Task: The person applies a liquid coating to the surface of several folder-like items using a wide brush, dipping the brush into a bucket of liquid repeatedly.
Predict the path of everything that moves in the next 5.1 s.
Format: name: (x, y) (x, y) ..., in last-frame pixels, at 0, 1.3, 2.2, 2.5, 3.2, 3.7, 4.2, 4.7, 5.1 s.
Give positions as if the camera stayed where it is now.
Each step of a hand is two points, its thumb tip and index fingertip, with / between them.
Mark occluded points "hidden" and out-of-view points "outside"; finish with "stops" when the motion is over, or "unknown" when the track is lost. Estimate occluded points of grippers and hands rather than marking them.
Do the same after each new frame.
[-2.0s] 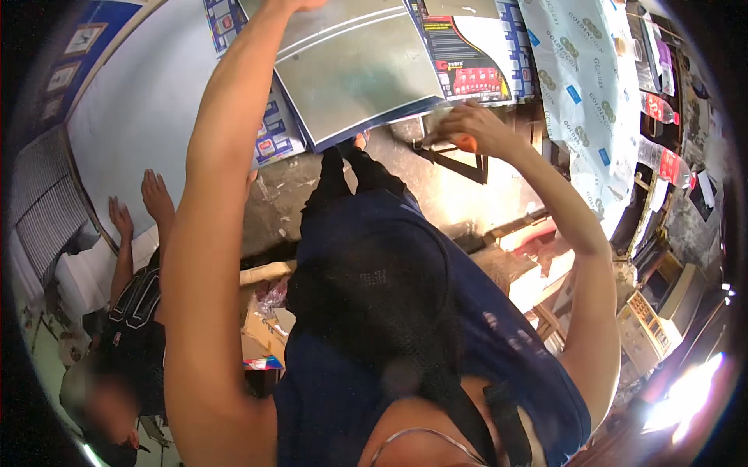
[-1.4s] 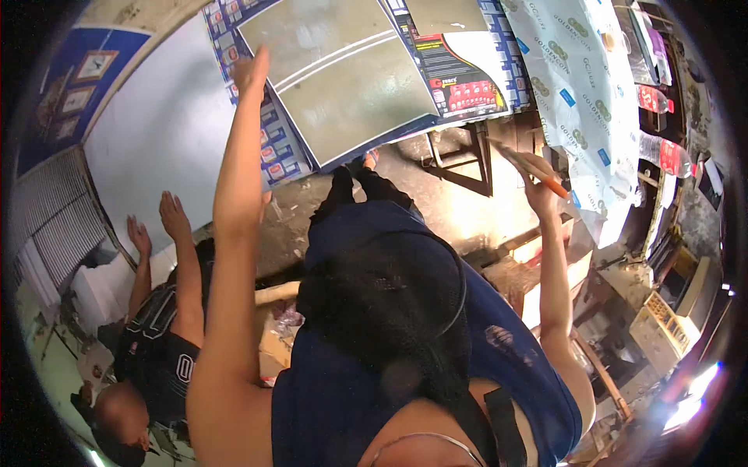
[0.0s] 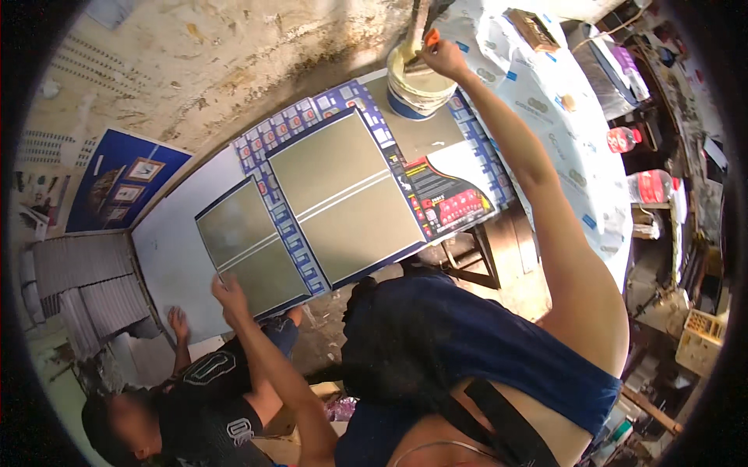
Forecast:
wide brush with orange-tipped handle: (423, 53) (333, 150) (362, 154) (347, 100) (303, 119) (295, 169) (287, 164) (302, 183) (361, 179)
blue-edged cardboard book cover: (251, 249) (191, 285) stops
left hand: (231, 272)/(217, 272) (360, 279)/(323, 251) stops
right hand: (416, 51)/(430, 49) (322, 153)/(316, 139) (361, 154)/(358, 146) (346, 96)/(348, 89) (305, 125)/(301, 124) (293, 167)/(284, 166) (289, 161)/(284, 158) (311, 189)/(304, 192) (364, 174)/(359, 173)

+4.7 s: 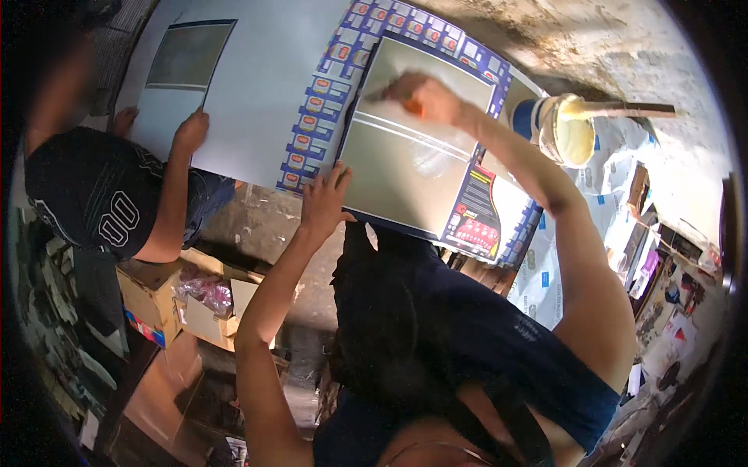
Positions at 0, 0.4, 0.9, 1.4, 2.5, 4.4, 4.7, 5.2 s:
wide brush with orange-tipped handle: (400, 93) (445, 144) (436, 152) (481, 176) (427, 229) (336, 230) (364, 165) (447, 256)
left hand: (351, 218)/(348, 167) (348, 216)/(348, 166) (346, 213)/(345, 165) (344, 214)/(343, 163) (410, 113)/(401, 95) (440, 106)/(418, 90) (447, 115)/(425, 95) (375, 178)/(371, 156)
right hand: (402, 106)/(393, 102) (452, 143)/(448, 138) (439, 156)/(438, 150) (470, 174)/(481, 169) (427, 238)/(422, 219) (344, 230)/(338, 209) (361, 177)/(358, 161) (436, 250)/(444, 249)

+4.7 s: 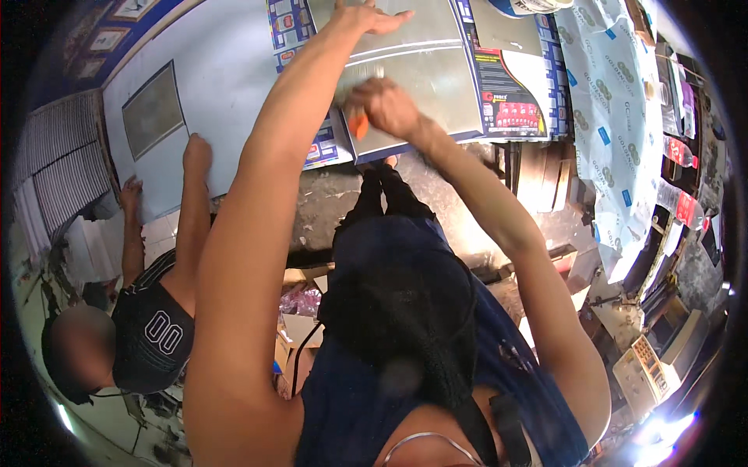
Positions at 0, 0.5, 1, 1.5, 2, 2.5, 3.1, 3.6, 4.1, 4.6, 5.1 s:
wide brush with orange-tipped handle: (360, 100) (491, 140) (501, 141) (496, 110) (392, 93) (484, 104) (471, 75) (411, 16) outside (289, 8) (307, 56)
left hand: (407, 14)/(376, 12) (379, 106)/(362, 89) (384, 187)/(369, 152) (388, 184)/(369, 151) (383, 187)/(367, 149) (378, 184)/(366, 148) (375, 180)/(363, 147) (431, 135)/(416, 108) (441, 138)/(417, 112) (440, 138)/(420, 115) (431, 140)/(386, 117)
right hand: (365, 112)/(352, 99) (476, 139)/(485, 134) (478, 125)/(483, 134) (484, 100)/(488, 106) (403, 100)/(393, 82) (489, 92)/(499, 98) (468, 79)/(476, 65) (412, 14)/(418, 6) outside (279, 8)/outside (331, 61)/(321, 60)

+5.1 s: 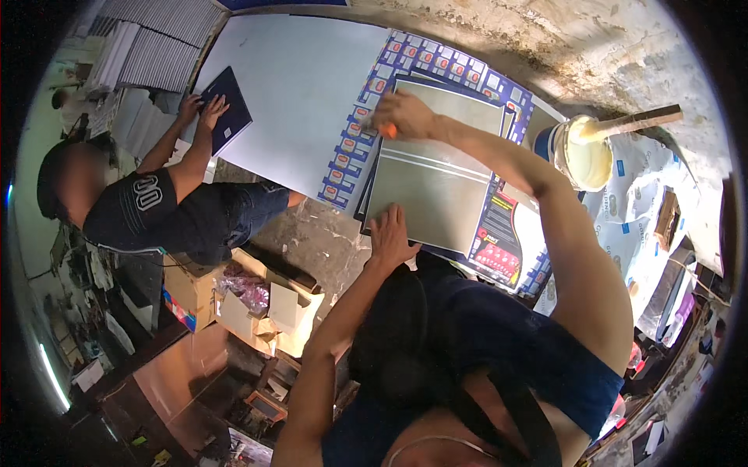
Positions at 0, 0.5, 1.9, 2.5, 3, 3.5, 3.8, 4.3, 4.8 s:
wide brush with orange-tipped handle: (379, 125) (475, 209) (523, 232) (522, 195) (510, 193) (514, 215) (489, 196) (512, 263) (524, 299)
blue-edged cardboard book cover: (434, 166) (434, 166) (447, 177) (438, 178) (430, 182) (427, 193) (404, 191) (368, 158) (300, 128)
left hand: (419, 242)/(400, 204) (414, 240)/(399, 199) (398, 126)/(390, 128) (395, 134)/(393, 134) (394, 131)/(389, 133) (378, 132)/(374, 132) (368, 130)/(363, 133) (337, 120)/(332, 119) (300, 93)/(288, 86)
right hand: (391, 140)/(385, 135) (478, 221)/(484, 210) (535, 231)/(535, 217) (534, 192)/(533, 183) (525, 191)/(522, 182) (526, 212)/(524, 205) (500, 194)/(501, 199) (523, 260)/(523, 257) (534, 299)/(537, 292)

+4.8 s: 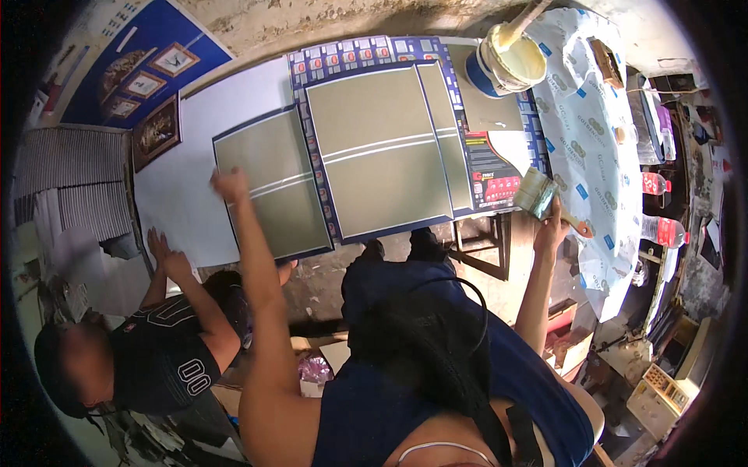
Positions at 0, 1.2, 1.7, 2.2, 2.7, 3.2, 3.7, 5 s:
wide brush with orange-tipped handle: (547, 201) (547, 57) (512, 36) (526, 27) (421, 70) (453, 65) (405, 84) (334, 40)
blue-edged cardboard book cover: (271, 187) (175, 201) stops
blue-edged cardboard book cover: (380, 147) (402, 142) stops
left hand: (239, 165)/(224, 166) (362, 203)/(345, 197) (328, 263)/(317, 259) (341, 266)/(329, 258) (399, 220)/(380, 199) (416, 211)/(388, 194) (420, 201)/(376, 191) (424, 205)/(378, 193)
right hand: (555, 195)/(553, 189) (546, 51)/(546, 49) (509, 24)/(513, 35) (517, 13)/(524, 19) (424, 69)/(406, 52) (458, 59)/(464, 58) (402, 80)/(401, 72) (325, 53)/(330, 46)

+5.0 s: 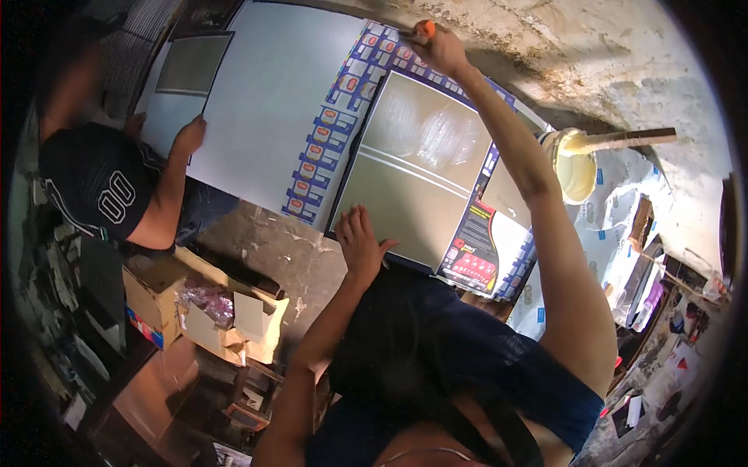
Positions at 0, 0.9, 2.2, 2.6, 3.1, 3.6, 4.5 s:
wide brush with orange-tipped handle: (421, 37) (505, 120) (470, 129) (432, 138) (397, 108) (410, 174) (483, 241)
right hand: (403, 43)/(413, 40) (491, 112)/(499, 108) (478, 126)/(480, 114) (434, 132)/(434, 120) (391, 88)/(397, 84) (419, 184)/(407, 176) (486, 242)/(484, 241)

